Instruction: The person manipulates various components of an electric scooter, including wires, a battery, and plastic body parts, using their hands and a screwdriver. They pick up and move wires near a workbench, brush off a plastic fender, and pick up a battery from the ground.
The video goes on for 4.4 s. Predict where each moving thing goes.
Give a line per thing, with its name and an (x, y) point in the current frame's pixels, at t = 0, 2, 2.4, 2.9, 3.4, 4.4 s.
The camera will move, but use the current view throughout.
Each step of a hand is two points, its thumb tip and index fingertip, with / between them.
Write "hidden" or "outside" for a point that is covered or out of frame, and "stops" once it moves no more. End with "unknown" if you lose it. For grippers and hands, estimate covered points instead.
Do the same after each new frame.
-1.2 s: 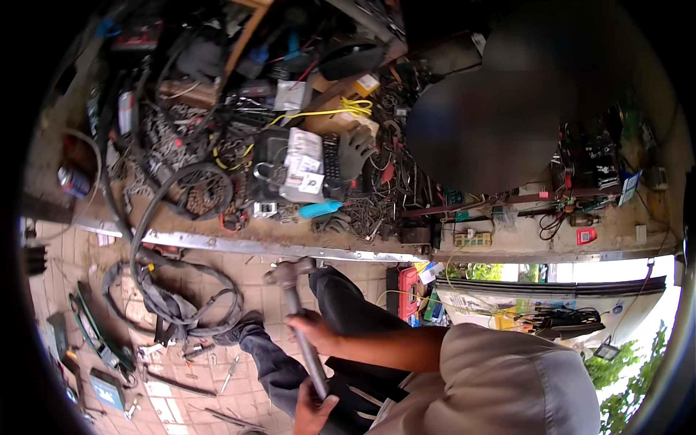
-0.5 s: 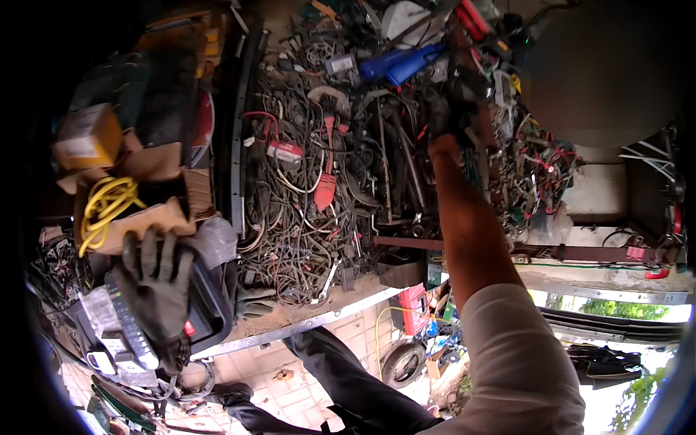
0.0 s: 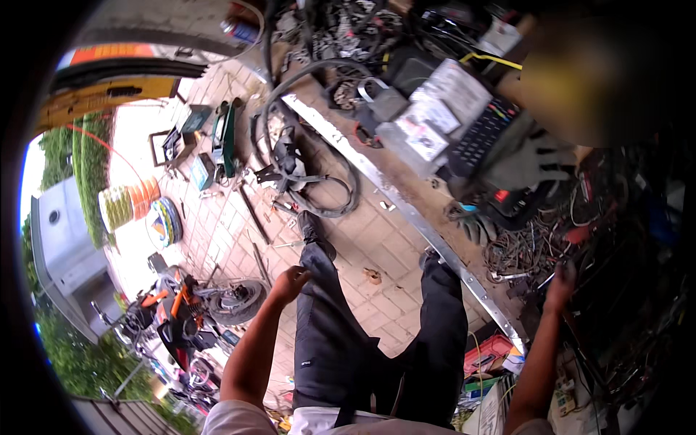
hammer with dark curved handle: (254, 215) (291, 247) (503, 314) (623, 274) (625, 255) hidden
large silver wrench: hidden (310, 247) (510, 317) (604, 292) hidden hidden
left hand: (308, 275)/(304, 273) (291, 308)/(295, 306) (413, 358)/(423, 335) (407, 311)/(405, 298) (413, 320)/(411, 309) (280, 274)/(283, 272)
right hand: (560, 265)/(567, 261) (297, 267)/(293, 265) (481, 323)/(479, 321) (607, 282)/(616, 287) (605, 270)/(615, 276) (338, 104)/(340, 114)

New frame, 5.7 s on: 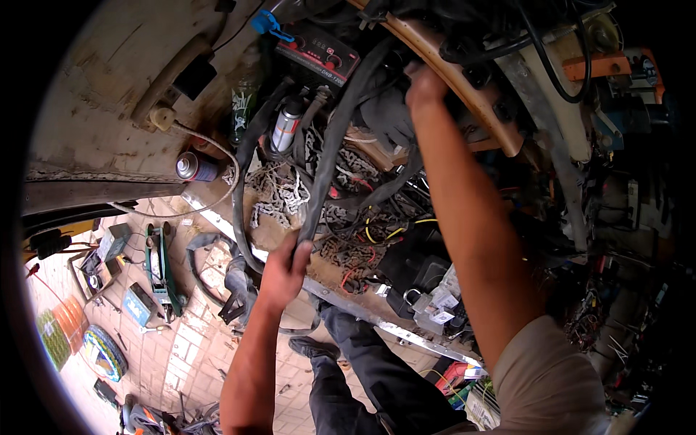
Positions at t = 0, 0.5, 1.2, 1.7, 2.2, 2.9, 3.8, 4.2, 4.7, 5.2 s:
grey welding cable with yellow tape: (318, 196) (308, 192) (311, 333) (250, 379) (258, 416) (245, 385) (267, 385) (268, 268) (336, 165) (298, 183)
left hand: (304, 247)/(304, 242) (300, 214)/(302, 232) (270, 352)/(274, 335) (223, 423)/(208, 422) outside outside outside (208, 407)/(198, 394) (350, 154)/(352, 148) (292, 229)/(297, 245)
right hand: (419, 52)/(408, 54) (411, 166)/(409, 164) (290, 320)/(280, 328) (311, 301)/(278, 314) (332, 270)/(305, 286) (298, 286)/(282, 299) (349, 228)/(333, 246) (389, 91)/(389, 91) (402, 68)/(381, 72) (353, 105)/(357, 116)

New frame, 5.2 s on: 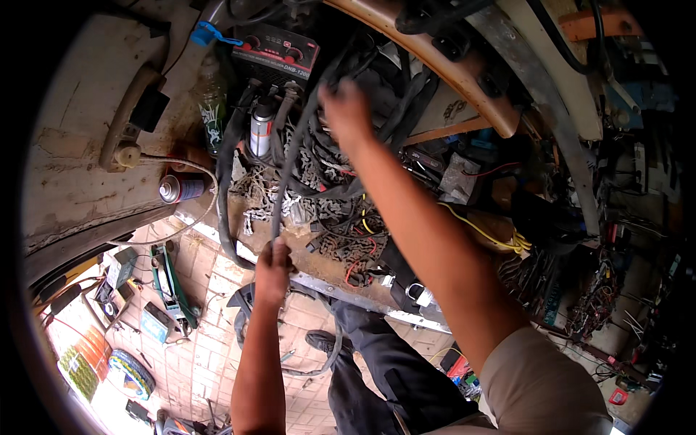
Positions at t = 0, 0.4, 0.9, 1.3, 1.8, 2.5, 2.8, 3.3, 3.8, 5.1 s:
grey welding cable with yellow tape: (285, 185) (256, 252) (386, 157) (368, 171) (368, 171) (368, 171) (368, 171) (368, 171) (368, 171) hidden
thick grey sleeved welding cable: (225, 234) (225, 234) (225, 234) (232, 260) (278, 284) (295, 237) (316, 184) (310, 193) (271, 233) (350, 129)
left hand: (284, 236)/(292, 250) (227, 234)/(244, 249) (275, 255)/(289, 257) (247, 263)/(233, 259) (288, 293)/(282, 287) (260, 341)/(273, 342) (317, 165)/(330, 193) (307, 243)/(307, 241) (260, 211)/(279, 228) (373, 65)/(340, 62)
right hand: (330, 94)/(335, 106) (347, 256)/(326, 264) (398, 112)/(398, 102) (308, 223)/(310, 202) (287, 326)/(290, 307) (413, 118)/(387, 123) (377, 177)/(341, 176) (383, 70)/(360, 92) (294, 334)/(290, 328) (328, 164)/(321, 173)

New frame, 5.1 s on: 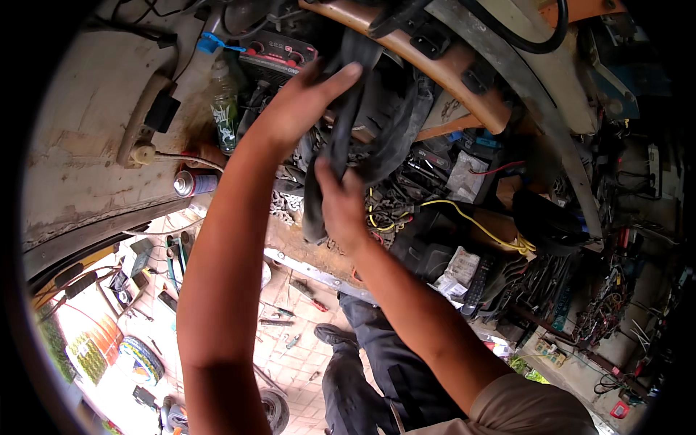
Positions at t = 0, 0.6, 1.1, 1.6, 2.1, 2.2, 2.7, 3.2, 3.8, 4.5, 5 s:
thick grey sleeved welding cable: (343, 130) (333, 145) (335, 153) stops
wire brush with red handle: (308, 295) (308, 295) (308, 295) (313, 288) (297, 313) (287, 317) (284, 339) (295, 377) (543, 293) (537, 279) (537, 279)
dark metal tube: (276, 322) (276, 322) (276, 322) (276, 322) (276, 322) (279, 323) (287, 355) (309, 394) (392, 380) (501, 323) (505, 312)
short teal-handled screwdriver: (283, 311) (283, 311) (283, 311) (283, 311) (283, 311) (283, 315) (290, 346) (305, 387) (383, 376) (499, 322) (503, 328)
left hand: (353, 69)/(329, 67) (308, 153)/(304, 135) (260, 354)/(264, 352) (287, 327)/(279, 328) (277, 326)/(275, 329) (277, 325)/(276, 329) (281, 352)/(284, 352) (310, 395)/(315, 385) (392, 375)/(389, 379) (504, 323)/(498, 323) (508, 311)/(500, 315)
right hand: (320, 164)/(314, 173) (310, 104)/(339, 81) (294, 313)/(297, 304) (323, 308)/(331, 301) (306, 322)/(308, 317) (301, 324)/(302, 318) (299, 348)/(302, 344) (315, 401)/(321, 396) (532, 299)/(533, 297) (504, 329)/(495, 326) (502, 326)/(501, 325)

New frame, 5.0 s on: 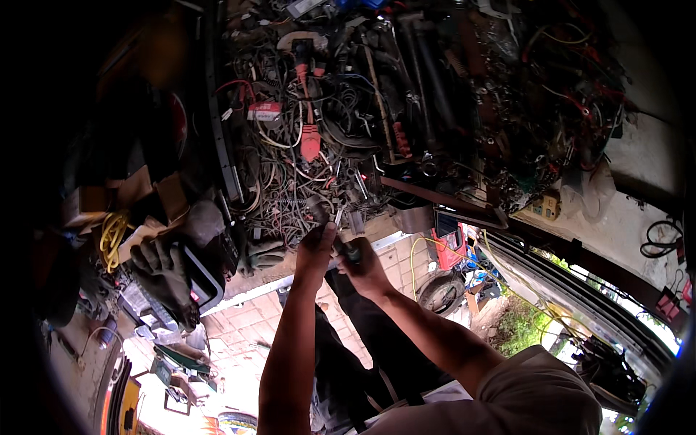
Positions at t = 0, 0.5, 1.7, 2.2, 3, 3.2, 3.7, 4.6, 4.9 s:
dark metal tube: (332, 232) (371, 131) hidden hidden hidden hidden hidden hidden hidden
short teal-handled screwdriver: (352, 252) (354, 208) hidden (384, 209) (375, 264) (372, 279) (367, 308) hidden hidden
left hand: (334, 228)/(332, 238) (302, 232)/(316, 223) (113, 315)/(117, 310) (120, 260)/(120, 253) (122, 259)/(123, 257) (118, 253)/(119, 253) (113, 263)/(109, 257) (314, 353)/(311, 342) (303, 417)/(300, 411)
right hand: (340, 257)/(347, 249) (339, 219)/(348, 211) (382, 143)/(397, 135) (381, 207)/(386, 208) (381, 310)/(388, 311) (369, 319)/(377, 318) (365, 312)/(371, 309) unknown

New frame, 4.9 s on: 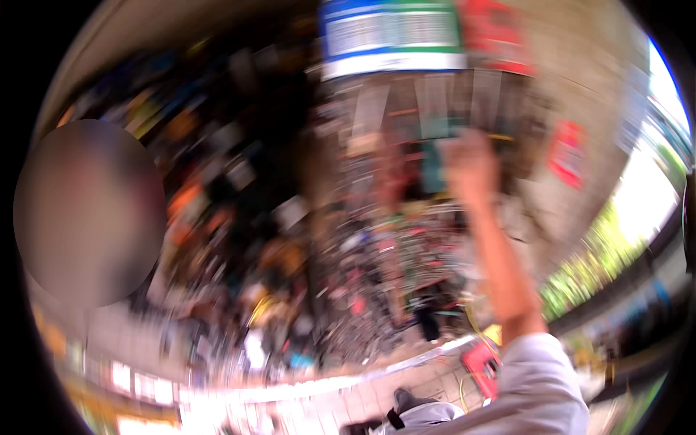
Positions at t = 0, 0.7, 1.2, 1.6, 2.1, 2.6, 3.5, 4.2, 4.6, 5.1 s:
right hand: (446, 145)/(458, 132) (447, 212)/(453, 197) (374, 403)/(372, 395) (305, 427)/(303, 420) outside outside outside outside outside outside

